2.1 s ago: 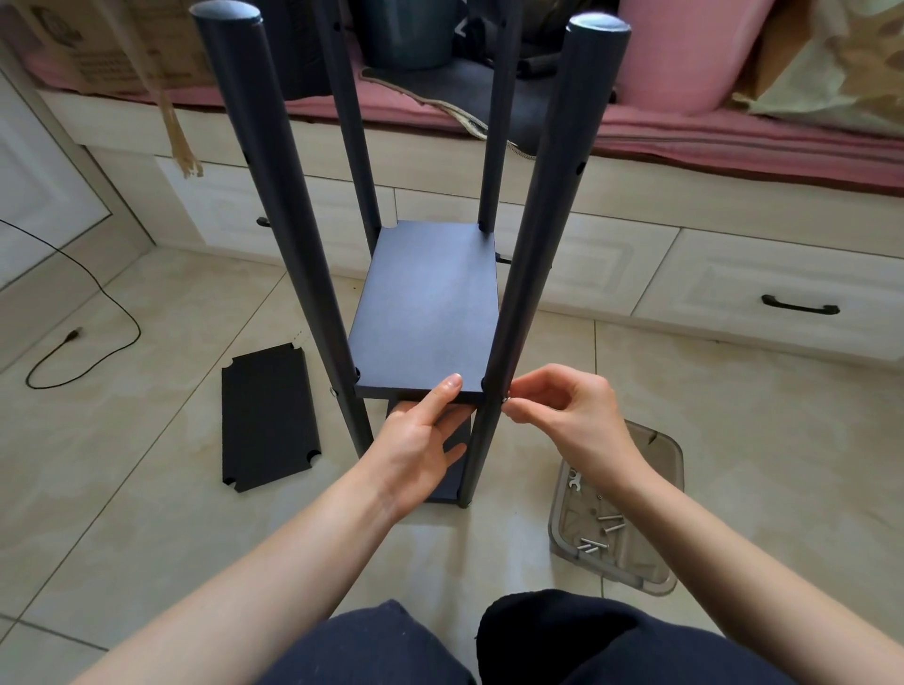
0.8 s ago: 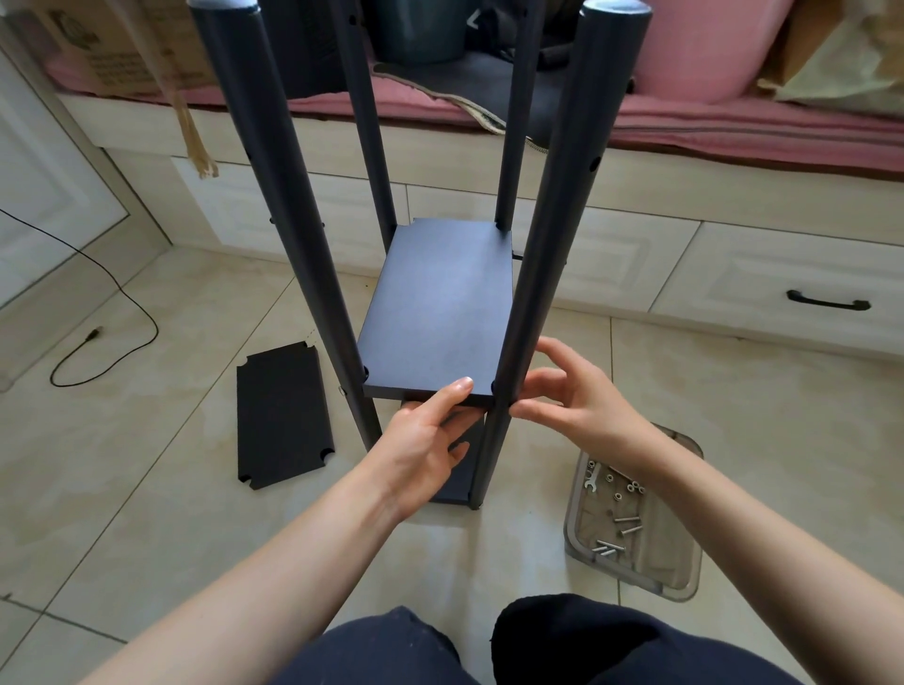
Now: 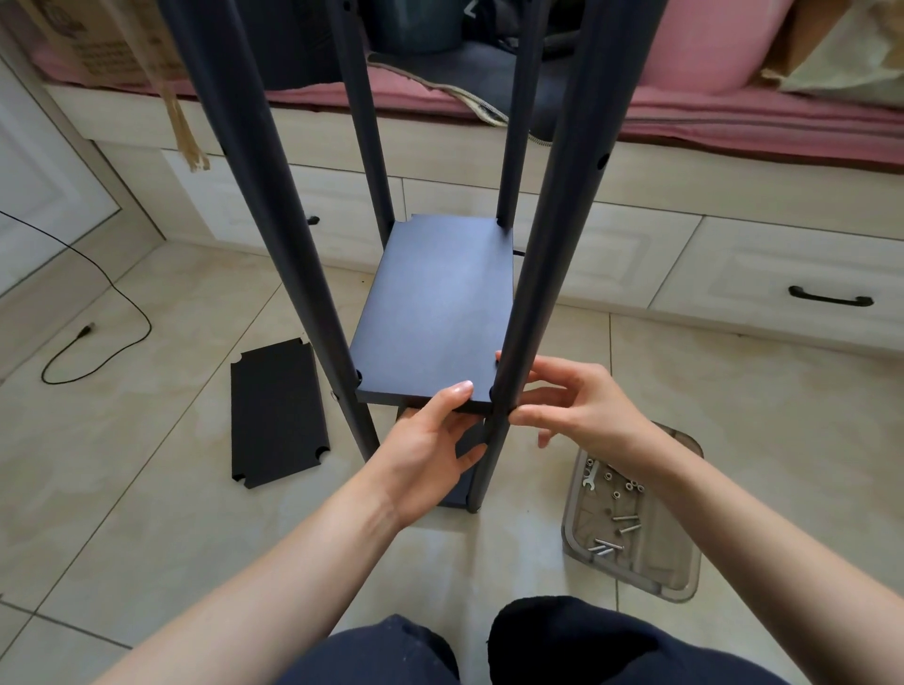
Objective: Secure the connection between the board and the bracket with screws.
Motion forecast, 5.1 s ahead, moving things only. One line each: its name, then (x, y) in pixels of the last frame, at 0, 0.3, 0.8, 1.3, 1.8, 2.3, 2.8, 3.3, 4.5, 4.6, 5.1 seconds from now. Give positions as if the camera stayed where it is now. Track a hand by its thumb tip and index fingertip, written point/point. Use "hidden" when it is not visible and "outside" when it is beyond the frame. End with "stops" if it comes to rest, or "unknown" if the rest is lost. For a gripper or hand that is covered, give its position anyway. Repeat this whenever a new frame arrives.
black four-post shelf rack: (438, 306) (437, 307) (435, 305) (432, 304) (429, 302) (444, 306) (451, 304) (458, 306) (431, 303) (417, 301) (244, 342)
left hand: (477, 384)/(492, 371) (480, 421)/(492, 410) (521, 412)/(498, 343) (510, 408)/(492, 337) (511, 400)/(488, 328) (513, 402)/(491, 329) (516, 398)/(483, 348) (512, 400)/(486, 337) (509, 403)/(483, 338) (496, 396)/(470, 332) (287, 414)/(255, 353)
right hand: (510, 415)/(499, 353) (508, 413)/(497, 356) (504, 407)/(493, 355) (486, 340)/(473, 364) (501, 344)/(475, 353) (589, 453)/(578, 460) (569, 535)/(567, 536) (578, 531)/(572, 516) (494, 400)/(474, 403) (487, 396)/(467, 399) (354, 382)/(351, 397)

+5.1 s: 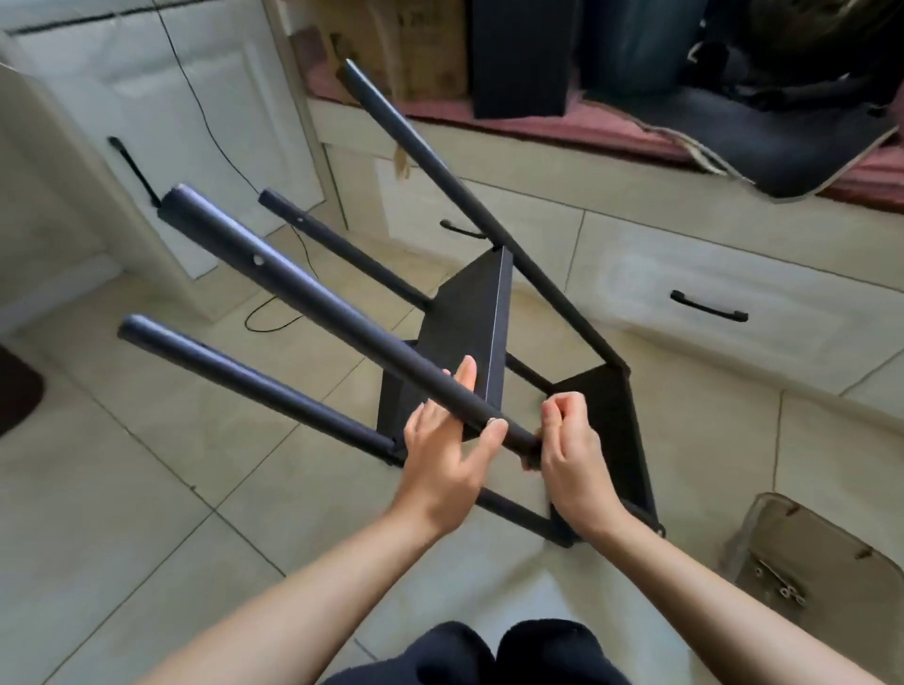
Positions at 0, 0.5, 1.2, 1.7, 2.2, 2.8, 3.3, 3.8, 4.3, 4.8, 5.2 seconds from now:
black four-post shelf rack: (463, 343) (375, 407) (375, 429) (373, 439) (371, 446) (378, 439) stops
small silver nut: hidden hidden hidden hidden hidden (430, 501) (387, 520) hidden hidden hidden hidden
left hand: (500, 418)/(470, 355) (390, 494)/(371, 443) (380, 520)/(393, 514) (376, 539)/(371, 569) (372, 556)/(384, 475) (376, 558)/(389, 495) stops
right hand: (545, 402)/(539, 415) (446, 445)/(448, 457) (433, 467)/(437, 482) (428, 481)/(435, 499) (423, 498)/(435, 512) (428, 513)/(428, 512) (387, 512)/(382, 524) (382, 538)/(385, 530) (380, 530)/(384, 524) stops

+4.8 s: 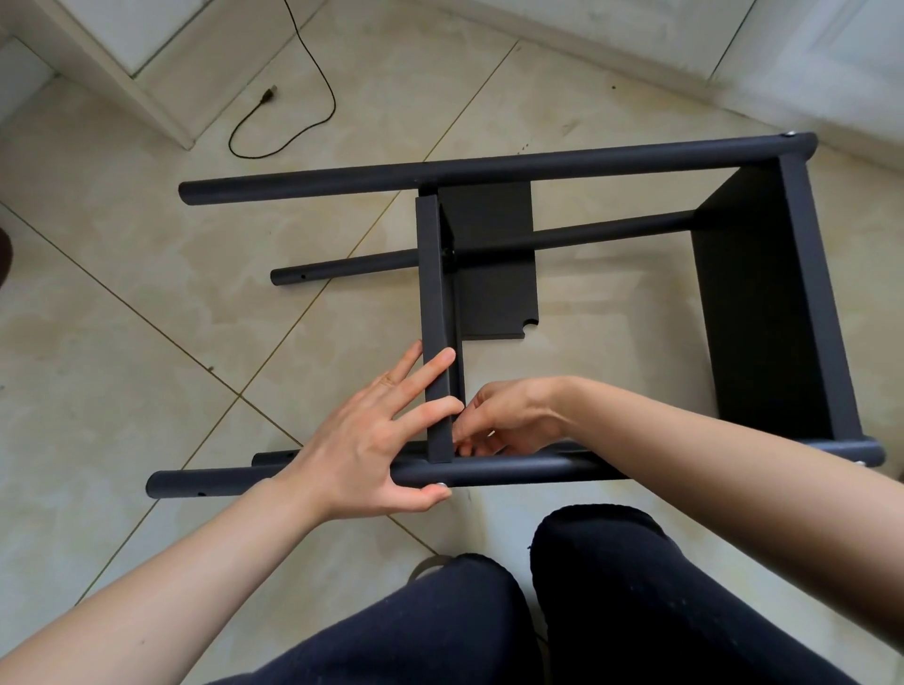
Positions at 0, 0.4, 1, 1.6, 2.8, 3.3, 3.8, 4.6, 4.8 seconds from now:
left hand: (451, 487)/(462, 404) (450, 485)/(462, 398) (447, 482)/(454, 374) (448, 482)/(456, 376) (450, 483)/(462, 380) stops

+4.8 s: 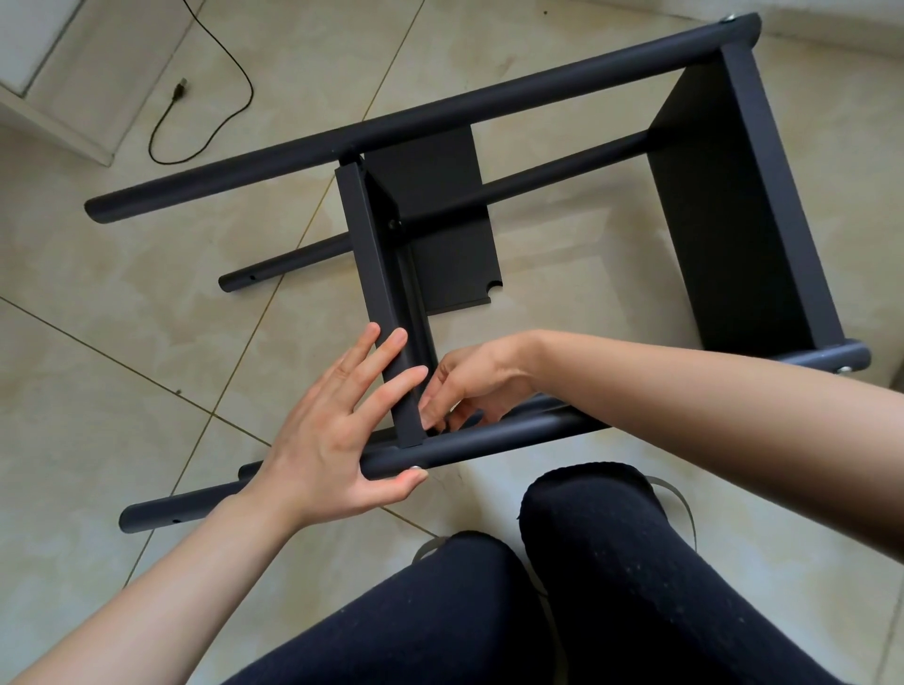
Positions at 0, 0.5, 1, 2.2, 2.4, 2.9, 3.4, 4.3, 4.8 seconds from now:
black four-post shelf rack: (387, 302) (388, 303) (387, 302) (380, 292) (375, 245) outside hidden outside hidden
silver screw: (415, 468) (415, 468) (416, 465) (401, 435) (387, 400) (460, 226) hidden (671, 227) hidden
left hand: (424, 466)/(420, 366) (424, 465)/(422, 364) (427, 463)/(422, 359) (344, 418)/(350, 411) (314, 373)/(311, 365) (304, 47)/outside unknown
right hand: (421, 429)/(425, 434) (421, 425)/(425, 433) (418, 413)/(427, 425) (460, 417)/(441, 410) (451, 388)/(428, 375) (555, 291)/(521, 252) outside/(848, 244) unknown

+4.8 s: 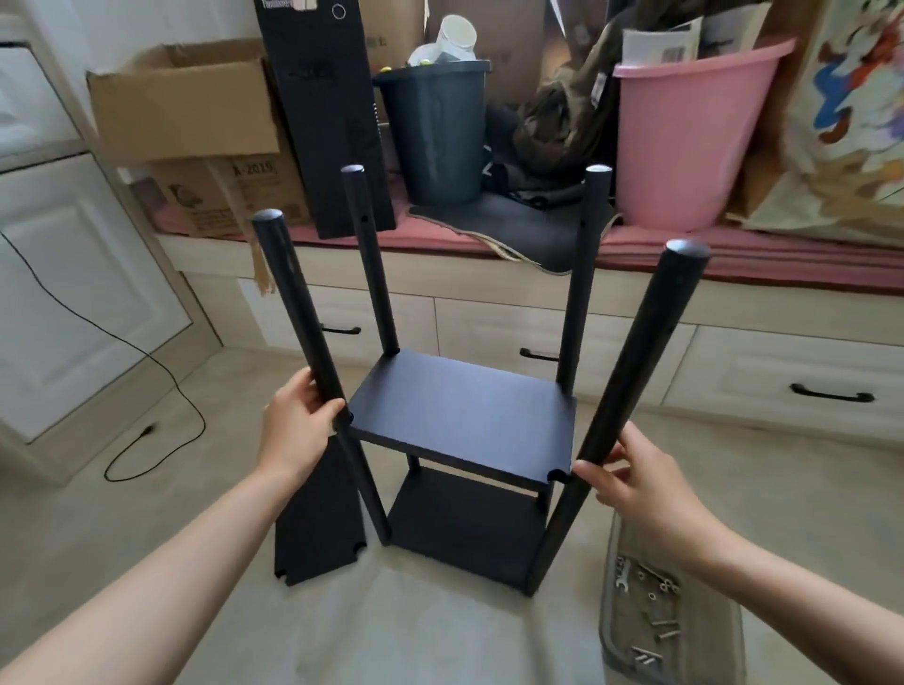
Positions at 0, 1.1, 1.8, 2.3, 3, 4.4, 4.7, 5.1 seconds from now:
black four-post shelf rack: (463, 415) (465, 415) (462, 414) (461, 412) (458, 405) (490, 396) stops
left hand: (343, 400)/(340, 375) (485, 475)/(475, 462) (489, 467)/(462, 443) (499, 462)/(479, 431) (507, 494)/(528, 424) (581, 482)/(552, 428) (580, 482)/(556, 423) (583, 481)/(558, 422)
right hand: (572, 467)/(577, 438) (573, 472)/(561, 441) (566, 472)/(554, 448) (553, 453)/(541, 420) (556, 448)/(546, 415) (639, 607)/(635, 600) (658, 628)/(642, 617) (668, 650)/(650, 636)

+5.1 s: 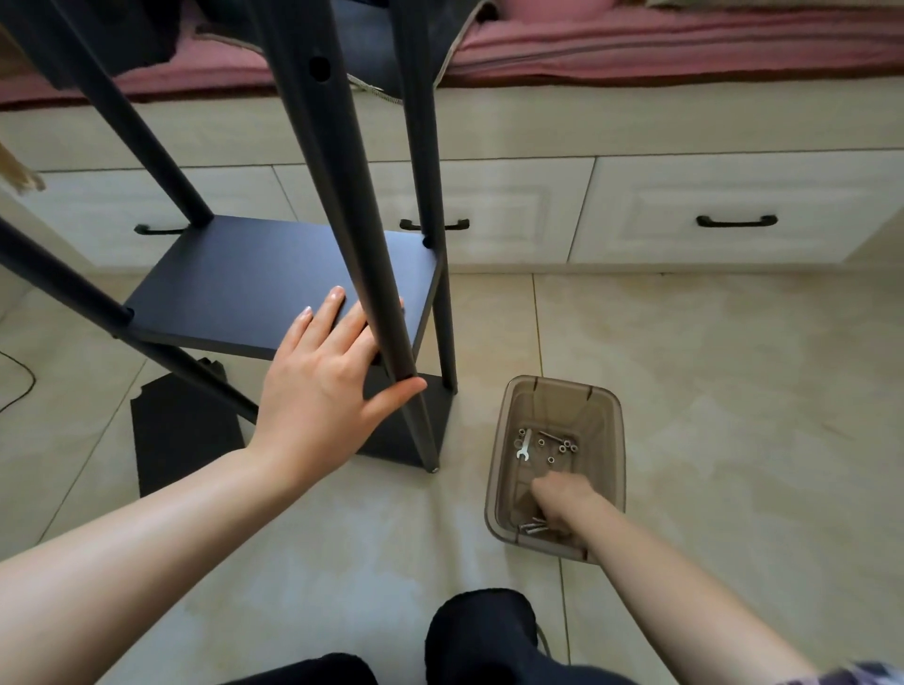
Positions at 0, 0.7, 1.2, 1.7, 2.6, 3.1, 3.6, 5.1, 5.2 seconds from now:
black four-post shelf rack: (282, 290) (266, 288) (269, 291) (272, 293) (275, 291) (274, 294) (264, 295) (278, 284) (276, 285)
silver screw: hidden (475, 417) (419, 396) (413, 388) (418, 377) (414, 382) (410, 389) (428, 377) (428, 376)
left hand: (417, 376)/(393, 304) (418, 383)/(397, 297) (372, 358)/(370, 281) (368, 354)/(365, 278) (363, 351)/(365, 278) (367, 352)/(366, 278) (384, 373)/(410, 321) (361, 331)/(381, 340) (363, 331)/(380, 341)
right hand: (562, 507)/(548, 496) (485, 426)/(486, 437) (422, 402)/(429, 414) (414, 393)/(422, 409) (411, 381)/(418, 395) (410, 386)/(409, 396) (422, 392)/(410, 419) (435, 383)/(439, 397) (432, 382)/(448, 393)

